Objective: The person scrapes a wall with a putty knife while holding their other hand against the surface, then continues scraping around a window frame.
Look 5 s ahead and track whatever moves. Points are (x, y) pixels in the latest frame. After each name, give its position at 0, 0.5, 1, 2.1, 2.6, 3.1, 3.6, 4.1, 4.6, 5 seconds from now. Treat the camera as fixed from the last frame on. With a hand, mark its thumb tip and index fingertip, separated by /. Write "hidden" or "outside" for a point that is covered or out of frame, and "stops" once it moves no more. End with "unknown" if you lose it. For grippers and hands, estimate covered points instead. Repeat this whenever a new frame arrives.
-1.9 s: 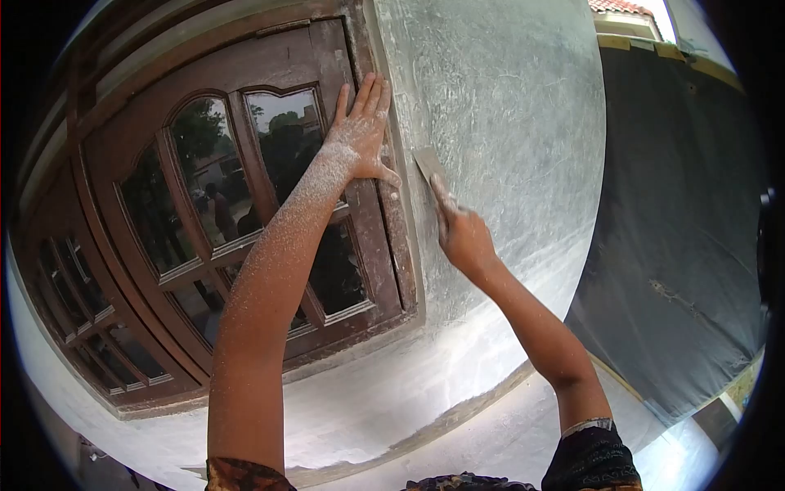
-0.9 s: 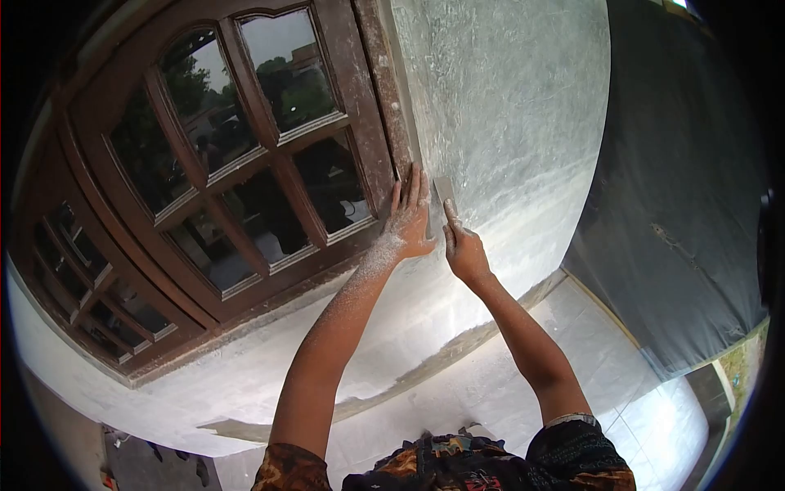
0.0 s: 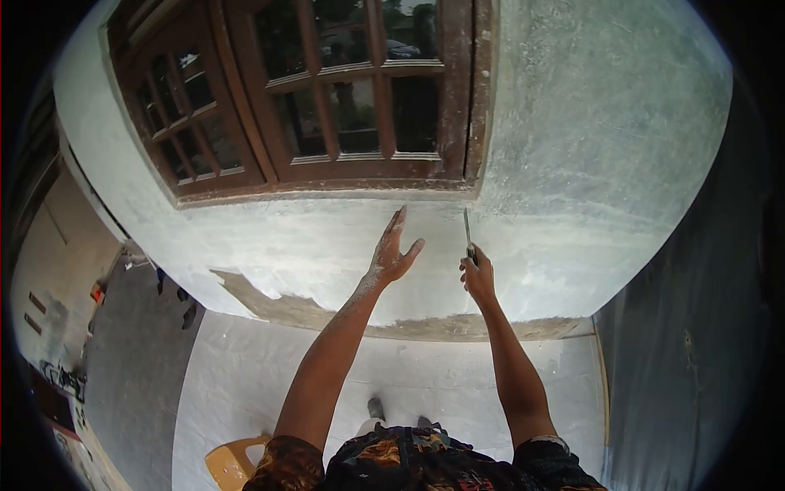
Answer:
metal putty knife: (469, 239) (362, 253) (214, 293) (145, 273) (149, 256) (156, 240) (155, 229) (163, 219) (172, 222) (176, 225)
left hand: (422, 242)/(404, 208) (292, 268)/(269, 243) (175, 323)/(156, 309) (122, 303)/(111, 295) (125, 277)/(117, 268) (134, 249)/(129, 236) (145, 232)/(139, 217) (155, 209)/(150, 194) (163, 201)/(159, 189) (163, 201)/(158, 189)
right hand: (464, 259)/(467, 243) (361, 275)/(363, 272) (221, 311)/(224, 315) (148, 278)/(151, 286) (152, 262)/(153, 268) (154, 249)/(159, 238) (154, 239)/(156, 229) (163, 230)/(162, 221) (171, 233)/(169, 223) (175, 237)/(174, 229)

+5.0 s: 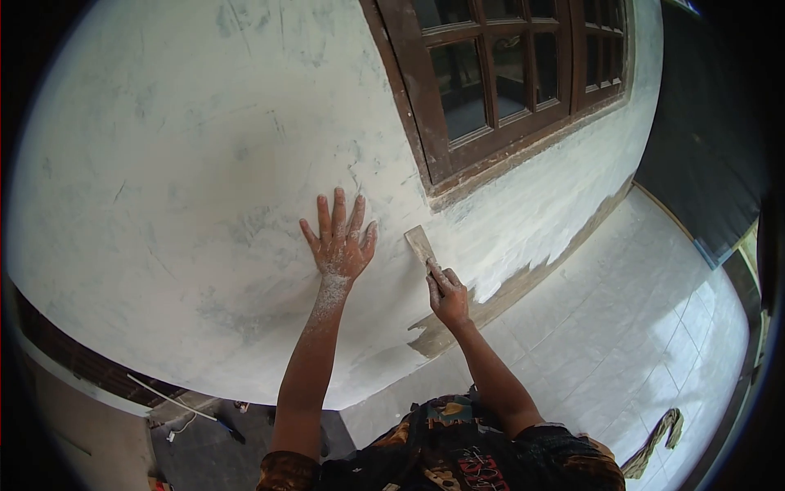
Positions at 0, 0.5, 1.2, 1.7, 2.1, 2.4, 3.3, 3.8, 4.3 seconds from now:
right hand: (431, 279)/(429, 261) (430, 269)/(427, 251) (433, 275)/(433, 255) (429, 272)/(429, 284) (431, 266)/(436, 281) (432, 266)/(437, 279) (434, 267)/(441, 282) (434, 263)/(439, 276) (438, 269)/(444, 284)

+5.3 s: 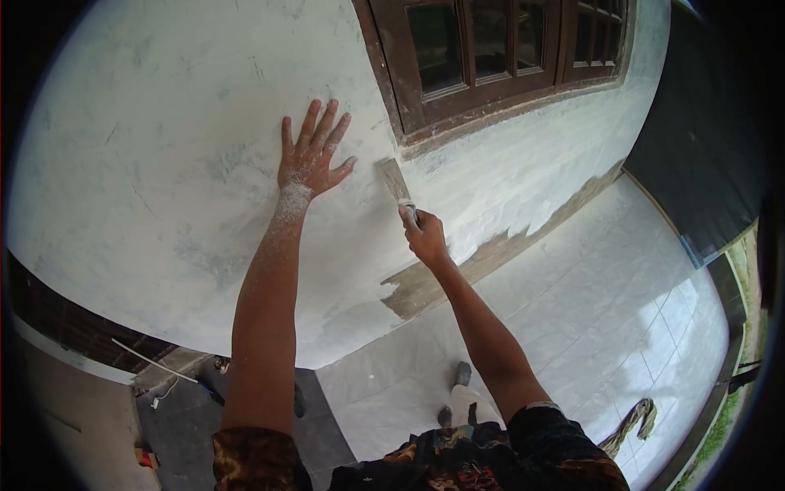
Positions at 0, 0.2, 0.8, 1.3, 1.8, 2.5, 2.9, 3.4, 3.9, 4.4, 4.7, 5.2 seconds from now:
metal putty knife: (401, 195) (400, 198) (395, 191) (399, 195) (394, 184) (397, 190) (401, 194) (404, 200) (399, 203) (377, 207) (376, 193) (364, 202)
right hand: (402, 209)/(408, 230) (399, 208)/(408, 229) (397, 200)/(405, 219) (399, 205)/(407, 221) (398, 196)/(405, 211) (397, 202)/(402, 220) (400, 207)/(404, 224) (401, 209)/(405, 228) (395, 212)/(398, 233) (370, 212)/(362, 229) (366, 194)/(354, 208) (360, 196)/(349, 209)

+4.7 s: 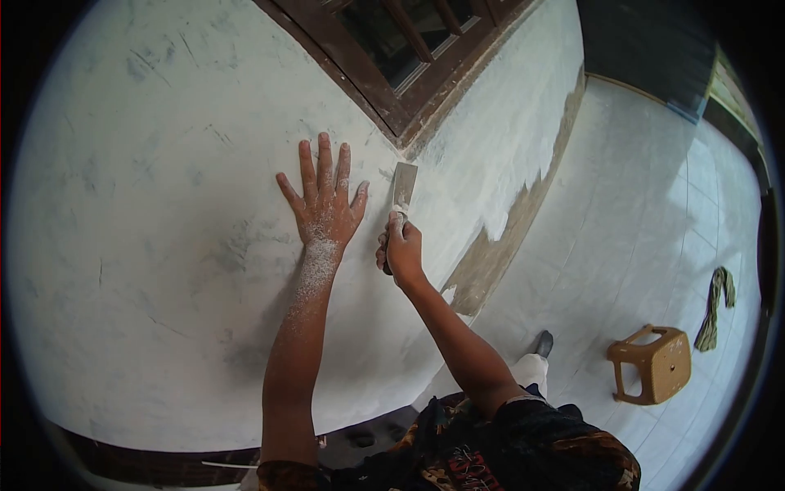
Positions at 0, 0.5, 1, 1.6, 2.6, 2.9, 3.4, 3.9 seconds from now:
metal putty knife: (400, 206) (393, 221) (401, 204) (402, 203) (418, 201) (423, 202) (414, 192) (427, 198)
right hand: (392, 212)/(387, 232) (386, 217)/(381, 236) (392, 205)/(386, 224) (396, 207)/(390, 228) (421, 206)/(426, 232) (426, 206)/(437, 232) (422, 196)/(439, 222) (432, 203)/(446, 223)

